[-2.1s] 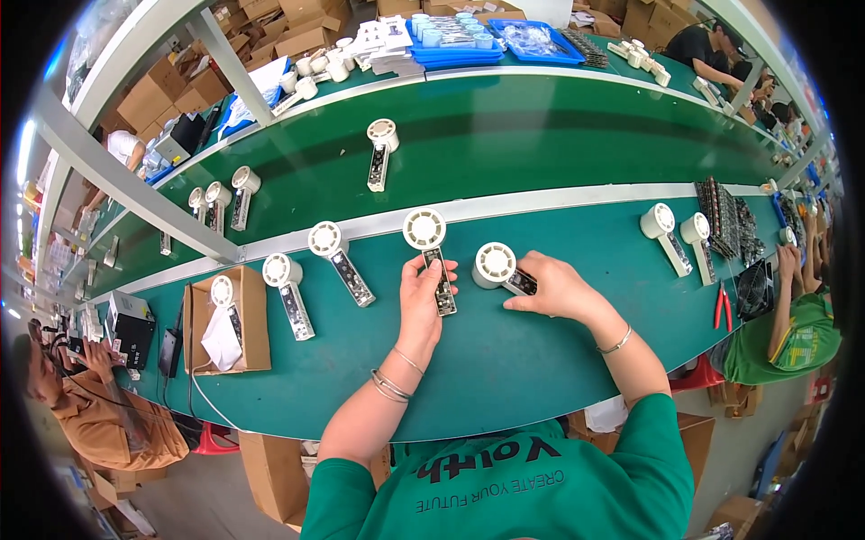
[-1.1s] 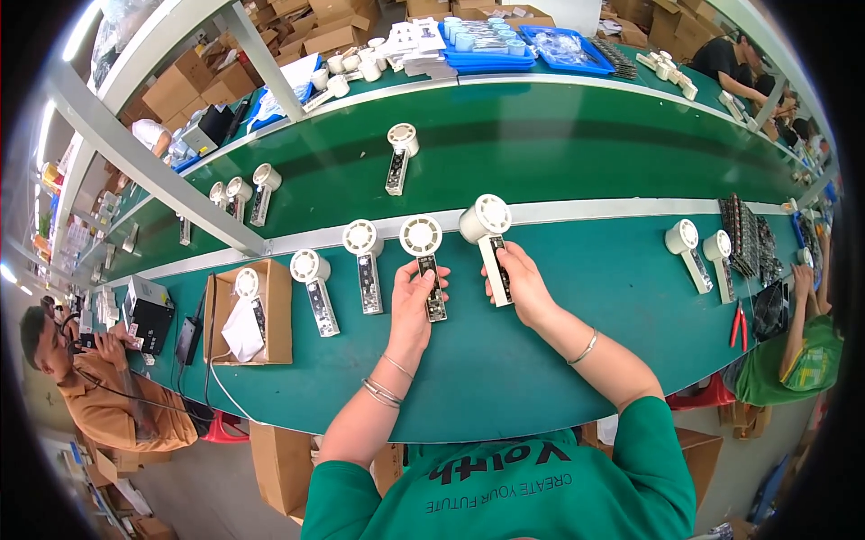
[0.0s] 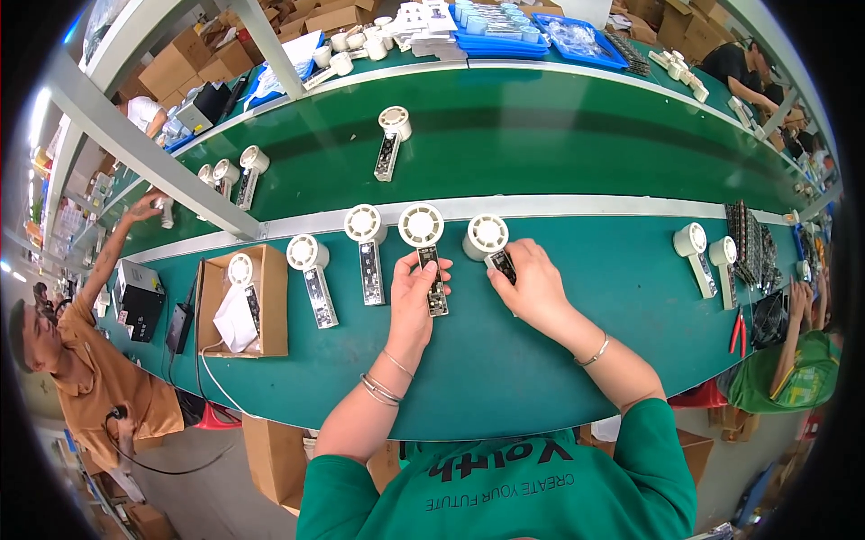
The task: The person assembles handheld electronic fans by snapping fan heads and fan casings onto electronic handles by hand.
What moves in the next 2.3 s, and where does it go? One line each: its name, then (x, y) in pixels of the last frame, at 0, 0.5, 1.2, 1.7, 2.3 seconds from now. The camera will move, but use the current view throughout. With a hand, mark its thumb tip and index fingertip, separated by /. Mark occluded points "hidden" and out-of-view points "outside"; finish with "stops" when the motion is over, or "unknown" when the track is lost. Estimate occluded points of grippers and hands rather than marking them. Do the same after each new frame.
right hand: (494, 268)/(505, 248) (497, 286)/(512, 279) (501, 259)/(494, 247) (507, 258)/(504, 240) (508, 262)/(506, 240)

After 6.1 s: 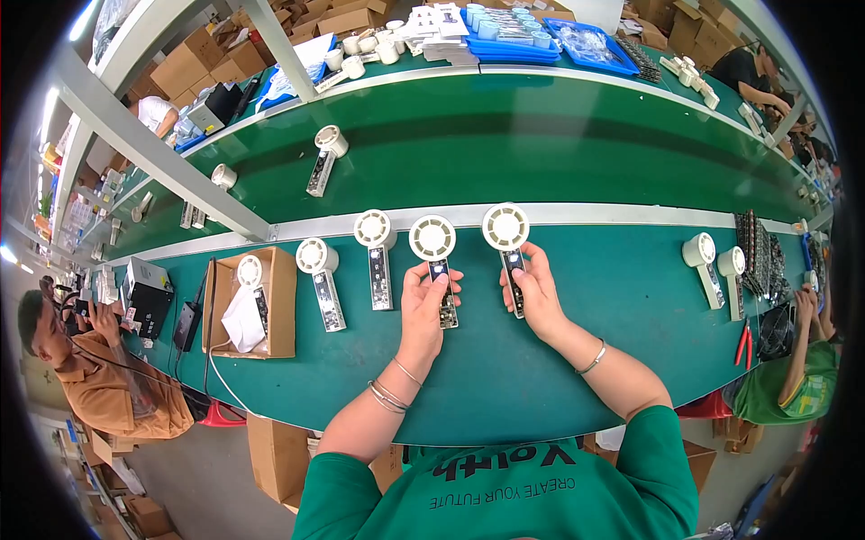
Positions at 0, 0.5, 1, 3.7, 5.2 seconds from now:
white handheld fan with exposed circuit board: hidden (437, 263) hidden (436, 263) (416, 238)
white handheld fan with exposed circuit board: (510, 252) (512, 252) hidden (511, 251) (466, 244)

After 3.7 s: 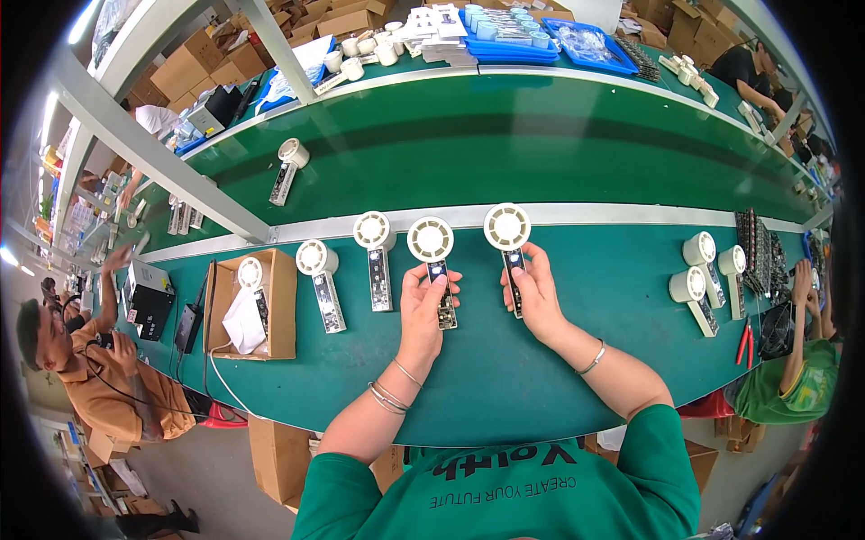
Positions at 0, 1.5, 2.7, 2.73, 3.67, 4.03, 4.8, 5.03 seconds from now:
white handheld fan with exposed circuit board: (437, 265) (416, 240) (413, 255) stops
white handheld fan with exposed circuit board: (511, 252) (466, 247) stops
white handheld fan with exposed circuit board: (695, 298) (695, 298) (552, 271) (552, 270) (523, 259) (526, 262) stops
white handheld fan with exposed circuit board: (705, 263) (705, 263) (705, 263) (705, 263) (579, 245) (580, 260) stops
left hand: (443, 278)/(439, 268) (477, 288)/(458, 253) (561, 284)/(559, 283) (561, 283)/(560, 281) (531, 275)/(530, 265) stops
right hand: (516, 271)/(515, 248) (529, 255)/(542, 231) (701, 267)/(696, 270) (697, 265)/(694, 271) (587, 259)/(583, 241) (579, 276)/(582, 255) stops

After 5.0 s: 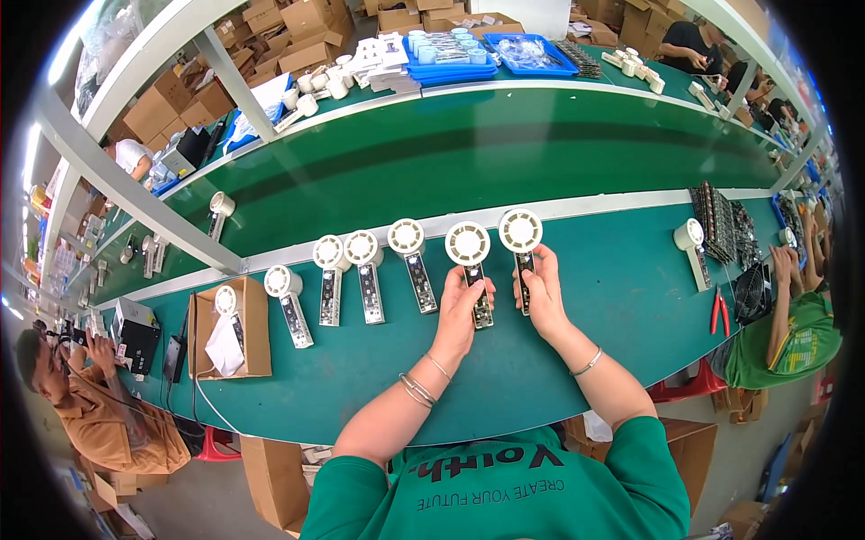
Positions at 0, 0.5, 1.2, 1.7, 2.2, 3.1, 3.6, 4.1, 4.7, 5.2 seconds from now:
white handheld fan with exposed circuit board: (473, 269) (473, 269) (472, 269) (474, 269) hidden hidden (472, 268) (471, 268) (471, 267) (450, 256)
white handheld fan with exposed circuit board: (523, 254) (520, 256) (520, 257) (520, 257) (520, 258) (519, 258) (517, 258) (517, 257) (515, 256) (498, 239)
right hand: (526, 271)/(528, 247) (524, 275)/(526, 249) (524, 276)/(527, 249) (523, 275)/(525, 250) (523, 276)/(525, 250) (521, 275)/(524, 252) (521, 276)/(523, 251) (521, 275)/(523, 252) (516, 273)/(521, 253) (491, 263)/(503, 244)

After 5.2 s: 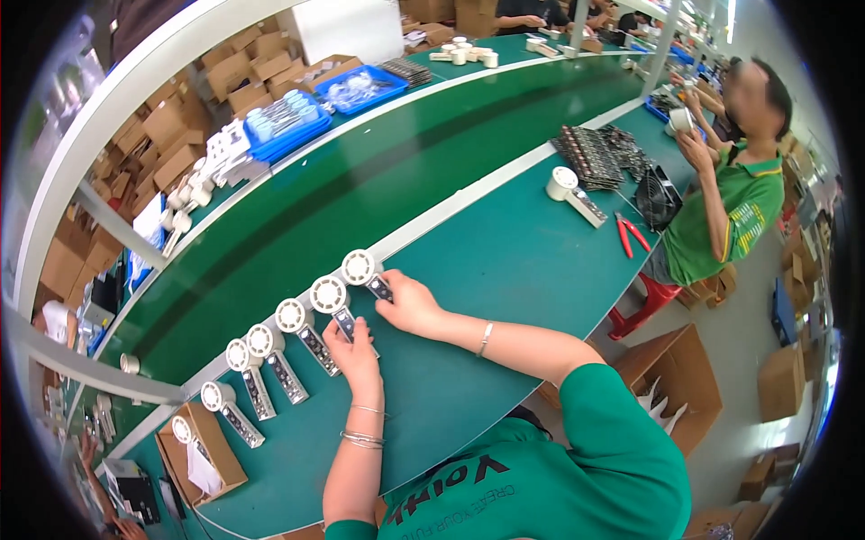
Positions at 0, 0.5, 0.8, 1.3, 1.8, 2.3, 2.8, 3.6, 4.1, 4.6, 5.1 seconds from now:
white handheld fan with exposed circuit board: (573, 194) (572, 191) (551, 198) (395, 308) (391, 309) (392, 308) (331, 367) (334, 375) stops
white handheld fan with exposed circuit board: (683, 127) (683, 127) (683, 127) (683, 127) (683, 127) (525, 234) (336, 338) (318, 352) stops
left hand: (359, 321)/(344, 318) (370, 324)/(339, 313) (400, 328)/(367, 305) (411, 322)/(416, 304) (397, 323)/(409, 310) (397, 322)/(407, 307) (346, 374)/(347, 353) (353, 383)/(350, 363) (353, 386)/(350, 362) (355, 387)/(352, 369) (355, 386)/(352, 371)
right hand: (380, 303)/(386, 280) (574, 200)/(581, 188) (554, 217)/(562, 214) (448, 334)/(443, 302) (613, 232)/(621, 211) (530, 254)/(528, 236) (412, 331)/(402, 307) (412, 348)/(402, 317) stops

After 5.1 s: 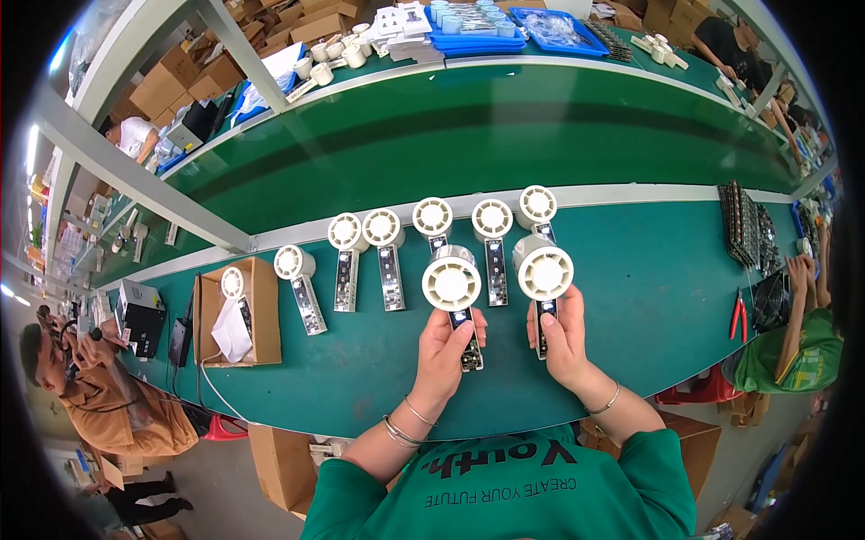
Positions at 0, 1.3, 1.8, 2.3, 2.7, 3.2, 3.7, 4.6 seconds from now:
white handheld fan with exposed circuit board: (458, 309) hidden hidden hidden (455, 309) (479, 294) (471, 289) (456, 306)
white handheld fan with exposed circuit board: (545, 298) (545, 301) (545, 296) (542, 296) (546, 295) (565, 290) (560, 289) (553, 293)
right hand: (548, 314)/(550, 278) (549, 316)/(550, 281) (547, 317)/(550, 278) (544, 321)/(548, 278) (547, 314)/(550, 279) (569, 301)/(571, 272) (560, 296)/(566, 264) (555, 312)/(558, 278)

